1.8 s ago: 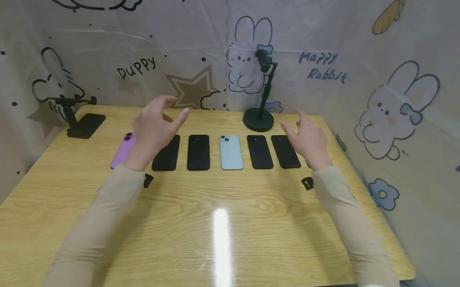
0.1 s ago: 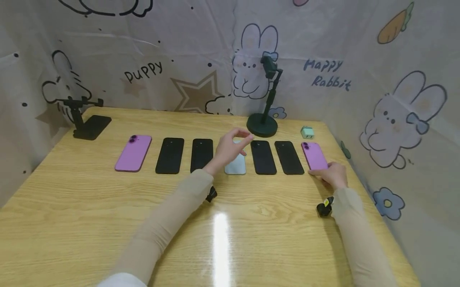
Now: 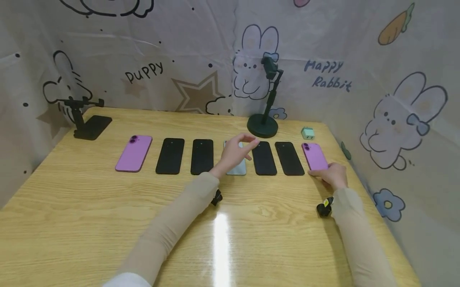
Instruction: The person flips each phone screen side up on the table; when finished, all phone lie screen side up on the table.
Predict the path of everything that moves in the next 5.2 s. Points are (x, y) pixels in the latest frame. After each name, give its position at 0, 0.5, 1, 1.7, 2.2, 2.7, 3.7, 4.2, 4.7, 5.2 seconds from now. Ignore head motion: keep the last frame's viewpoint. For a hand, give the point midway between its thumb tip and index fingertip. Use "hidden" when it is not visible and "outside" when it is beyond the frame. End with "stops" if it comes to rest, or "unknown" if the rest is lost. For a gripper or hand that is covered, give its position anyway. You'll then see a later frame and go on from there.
left hand: (256, 140) (274, 143) (287, 148) (301, 156) (310, 158) (314, 163) unknown

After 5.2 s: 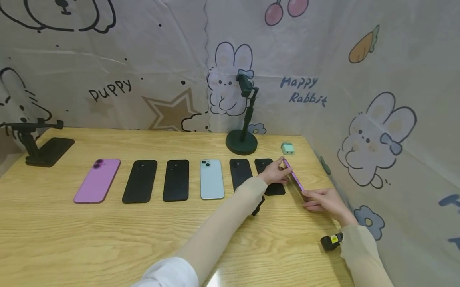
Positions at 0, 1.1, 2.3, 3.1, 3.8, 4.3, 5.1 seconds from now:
left hand: (286, 162) (286, 170) (285, 170) (287, 173) (288, 176) (286, 170) (260, 159)
right hand: (300, 190) (308, 185) (305, 187) (304, 189) (304, 189) (305, 180) (275, 186)

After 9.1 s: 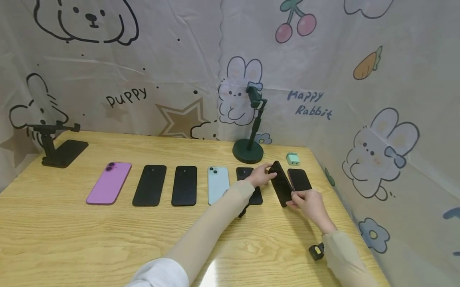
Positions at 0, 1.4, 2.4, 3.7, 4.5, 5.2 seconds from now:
left hand: (273, 168) (264, 171) (264, 170) (264, 165) stops

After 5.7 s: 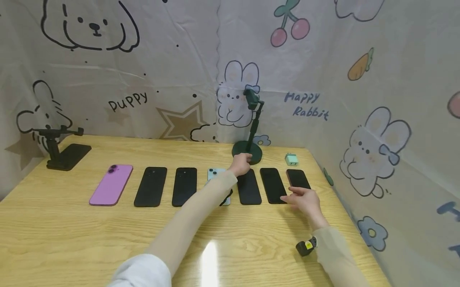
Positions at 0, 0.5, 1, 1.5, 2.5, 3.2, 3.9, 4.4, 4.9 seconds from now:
left hand: (248, 159) (238, 162) (237, 166) (237, 169) (236, 170) (238, 166) (243, 165) (245, 162) (245, 161)
right hand: (284, 192) (260, 192) (251, 193) (249, 194) (250, 195) (250, 193) stops

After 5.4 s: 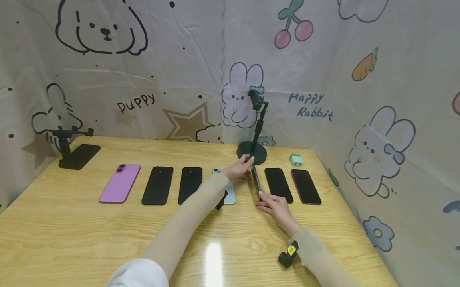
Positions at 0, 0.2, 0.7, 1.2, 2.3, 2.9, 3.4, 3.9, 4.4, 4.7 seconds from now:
left hand: (252, 157) (251, 157) (250, 161) (247, 164) (242, 168) stops

